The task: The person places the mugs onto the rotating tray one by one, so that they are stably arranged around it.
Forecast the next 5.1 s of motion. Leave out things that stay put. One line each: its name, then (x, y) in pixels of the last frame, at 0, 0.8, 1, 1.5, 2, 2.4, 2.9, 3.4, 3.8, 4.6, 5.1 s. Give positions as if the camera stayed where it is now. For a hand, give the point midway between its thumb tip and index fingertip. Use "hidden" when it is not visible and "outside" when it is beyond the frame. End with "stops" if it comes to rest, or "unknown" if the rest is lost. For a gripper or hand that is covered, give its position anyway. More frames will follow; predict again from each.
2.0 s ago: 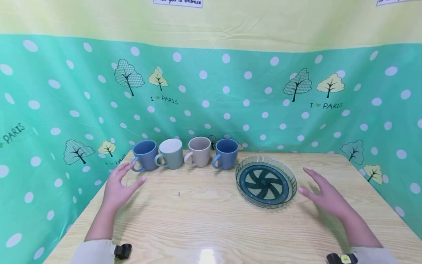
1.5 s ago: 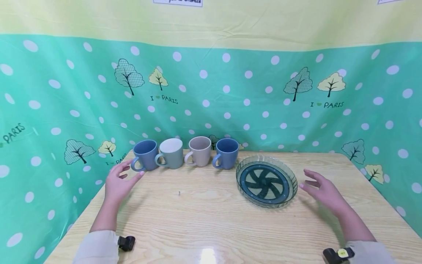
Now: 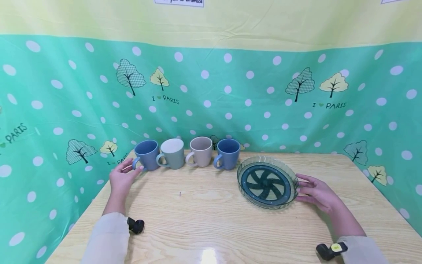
blue mug: (147, 155) (147, 156) (147, 157) (144, 159) (141, 161) (139, 162) (140, 165) (144, 167) (151, 167) (163, 169) (169, 169)
left hand: (133, 163) (132, 166) (132, 168) (127, 171) (123, 173) (120, 174) (120, 176) (124, 178) (130, 179) (141, 178) (147, 177)

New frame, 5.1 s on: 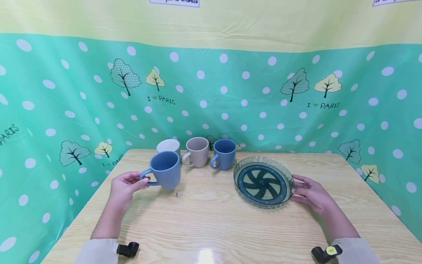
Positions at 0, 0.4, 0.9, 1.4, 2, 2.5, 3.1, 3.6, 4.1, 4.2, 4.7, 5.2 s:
blue mug: (166, 170) (171, 169) (177, 168) (183, 167) (191, 167) (200, 166) (209, 162) (218, 161) (227, 158) (229, 158) (239, 156) (248, 158)
left hand: (143, 178) (148, 176) (153, 174) (160, 172) (168, 171) (177, 170) (186, 166) (195, 164) (203, 161) (204, 160) (215, 158) (224, 159)

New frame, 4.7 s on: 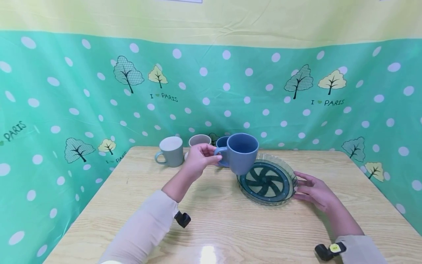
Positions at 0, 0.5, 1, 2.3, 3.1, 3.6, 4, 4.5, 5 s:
blue mug: (242, 153) (251, 155) (256, 155) (267, 156) (267, 155) (267, 155) (266, 155) (265, 156) (270, 157)
left hand: (218, 155) (227, 156) (233, 156) (249, 158) (251, 158) (251, 158) (248, 158) (248, 158) (245, 160)

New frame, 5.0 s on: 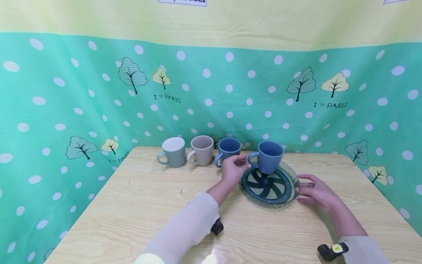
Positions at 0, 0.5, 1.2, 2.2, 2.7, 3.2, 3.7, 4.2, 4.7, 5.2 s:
left hand: (247, 162) (247, 166) (246, 166) (235, 170) (228, 169) (218, 169) (204, 167) (197, 166) (191, 166) (185, 165)
right hand: (297, 184) (299, 179) (291, 169) (293, 175) (294, 177) (295, 179) (296, 181) (296, 182) (299, 179) (295, 175)

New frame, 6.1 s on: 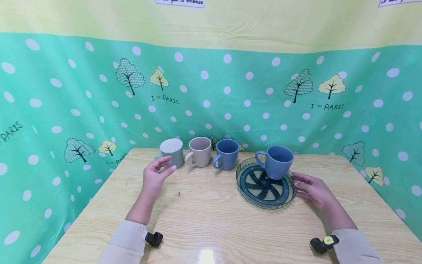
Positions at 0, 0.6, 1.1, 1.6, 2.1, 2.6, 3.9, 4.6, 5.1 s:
left hand: (169, 163) (158, 160) (154, 158) (153, 157) (152, 158) (154, 160) (156, 163) (155, 165) (156, 167)

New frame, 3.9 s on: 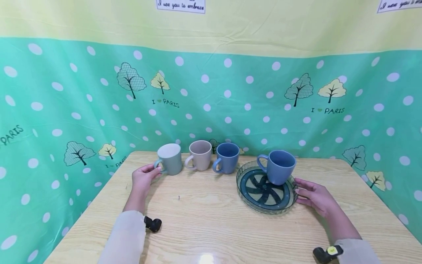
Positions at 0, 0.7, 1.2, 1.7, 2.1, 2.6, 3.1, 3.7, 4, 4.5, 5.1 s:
pale green mug with white interior: (171, 159) (171, 160) (172, 161) (172, 161) (172, 160) (173, 160) (176, 159) (180, 159) (184, 160) (193, 163) (200, 165)
left hand: (156, 167) (155, 169) (156, 170) (155, 170) (154, 170) (153, 169) (156, 167) (159, 168) (162, 168) (170, 169) (177, 170)

